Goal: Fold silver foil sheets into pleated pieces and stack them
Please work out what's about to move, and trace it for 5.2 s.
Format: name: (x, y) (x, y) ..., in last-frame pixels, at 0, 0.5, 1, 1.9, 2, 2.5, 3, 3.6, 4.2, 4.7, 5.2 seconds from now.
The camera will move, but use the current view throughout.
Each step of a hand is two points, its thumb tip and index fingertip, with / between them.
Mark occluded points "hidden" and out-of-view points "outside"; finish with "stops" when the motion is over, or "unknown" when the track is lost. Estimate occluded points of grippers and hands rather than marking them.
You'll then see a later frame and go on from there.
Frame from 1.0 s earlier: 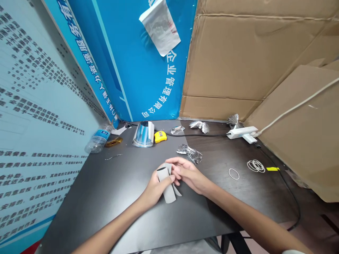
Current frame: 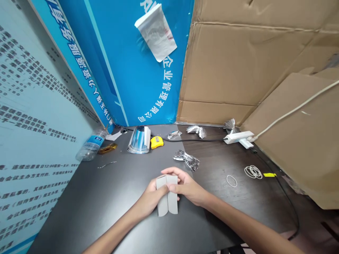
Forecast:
silver foil sheet: (167, 195) (159, 194) (163, 192) (166, 192) (164, 189) (164, 184) (166, 180) (171, 191) stops
left hand: (174, 183)/(178, 180) (163, 181)/(162, 178) (167, 180)/(167, 174) (162, 178)/(164, 173) (165, 179)/(164, 170) (161, 172)/(159, 167) (166, 172)/(167, 168) (170, 178)/(167, 170) (170, 177)/(171, 174) (169, 177)/(172, 172) (160, 169)/(172, 172)
right hand: (169, 187)/(163, 175) (167, 185)/(160, 170) (164, 187)/(160, 172) (162, 187)/(164, 182) (161, 188)/(166, 181) (165, 184)/(166, 177) (168, 177)/(168, 176) (169, 174)/(168, 175) (169, 174)/(171, 176) (169, 175)/(172, 176) (172, 172)/(172, 175)

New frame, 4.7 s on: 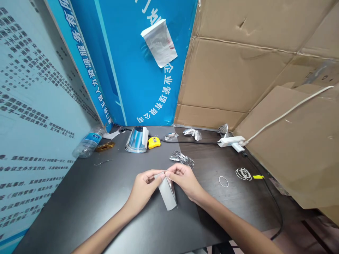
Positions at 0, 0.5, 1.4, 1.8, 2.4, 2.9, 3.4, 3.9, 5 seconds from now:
silver foil sheet: (167, 192) (167, 190) (167, 180) (167, 177) (165, 174) (166, 183) (167, 185) (167, 167) (163, 174)
left hand: (165, 175)/(167, 171) (156, 167)/(168, 171) (161, 172)/(162, 163) (162, 175)/(160, 164) (167, 183)/(168, 175) (163, 177)/(164, 167) (162, 178)/(164, 178) (163, 175)/(162, 167) (167, 181)/(164, 164)
right hand: (165, 172)/(168, 175) (168, 170)/(168, 173) (172, 166)/(167, 163) (173, 163)/(167, 163) (168, 173)/(167, 166) (166, 175)/(164, 168) (168, 182)/(165, 158) (166, 183)/(166, 169) (163, 181)/(168, 179)

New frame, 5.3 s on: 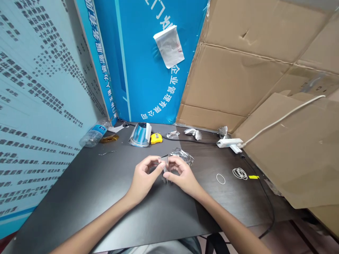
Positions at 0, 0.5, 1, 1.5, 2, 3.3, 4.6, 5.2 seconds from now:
silver foil sheet: (164, 169) (165, 174) (163, 171) (165, 178) (167, 182) (166, 185) (165, 182) (165, 176)
left hand: (164, 164)/(162, 163) (166, 165)/(162, 166) (168, 166)/(167, 166) (168, 168)/(167, 171) (168, 168)/(164, 175) (167, 168)/(165, 164) (165, 166)/(164, 169) (163, 162)/(161, 163)
right hand: (163, 175)/(165, 165) (166, 172)/(166, 162) (168, 173)/(167, 161) (171, 164)/(169, 165) (171, 163)/(169, 167) (169, 166)/(167, 169) (165, 169)/(166, 171) (167, 167)/(168, 172)

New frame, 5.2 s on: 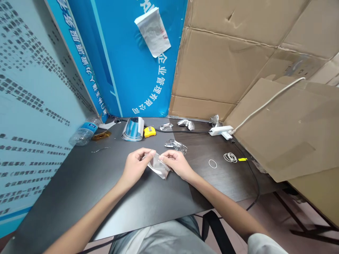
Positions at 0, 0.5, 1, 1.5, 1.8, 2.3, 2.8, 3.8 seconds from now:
silver foil sheet: (158, 166) (159, 166) (156, 161) (156, 161) (156, 161) (158, 170) (156, 176) (160, 177)
left hand: (155, 153)/(155, 155) (155, 152)/(154, 154) (150, 148)/(151, 150) (151, 149)/(151, 150) (151, 148)/(151, 150) (155, 161)/(157, 165) (152, 167)/(156, 170) (158, 171)/(153, 180)
right hand: (159, 157)/(162, 162) (159, 158)/(165, 164) (164, 153)/(161, 161) (161, 157)/(157, 159) (160, 157)/(158, 159) (160, 164)/(158, 168) (162, 168)/(161, 173) (164, 169)/(166, 174)

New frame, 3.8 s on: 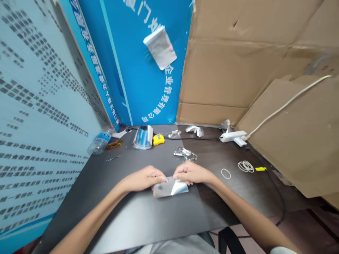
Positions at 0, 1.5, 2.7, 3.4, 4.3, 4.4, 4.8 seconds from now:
silver foil sheet: (171, 188) (169, 168) (169, 174) (173, 178) (169, 171) (168, 173) (171, 174)
left hand: (169, 181)/(164, 191) (167, 160)/(167, 162) (168, 164)/(171, 161) (175, 174)/(170, 175) (171, 165)/(170, 161) (172, 166)/(170, 163) (173, 167)/(175, 169)
right hand: (174, 179)/(176, 183) (177, 161)/(172, 158) (175, 165)/(170, 156) (175, 166)/(173, 163) (176, 172)/(169, 161) (173, 175)/(169, 162) (169, 173)/(172, 166)

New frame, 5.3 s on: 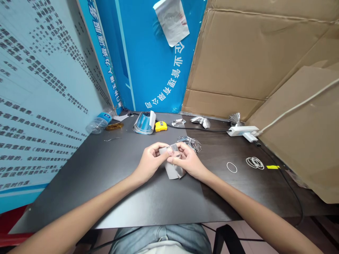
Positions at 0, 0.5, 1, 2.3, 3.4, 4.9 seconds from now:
silver foil sheet: (172, 162) (171, 166) (169, 166) (166, 155) (170, 160) (175, 168)
left hand: (172, 150)/(171, 149) (172, 152)/(170, 147) (171, 151)/(171, 148) (163, 139)/(162, 143) (169, 149)/(166, 150) (170, 150)/(170, 156)
right hand: (168, 160)/(171, 151) (174, 150)/(173, 151) (175, 150)/(174, 151) (170, 152)/(170, 160) (171, 154)/(174, 154) (176, 158)/(169, 156)

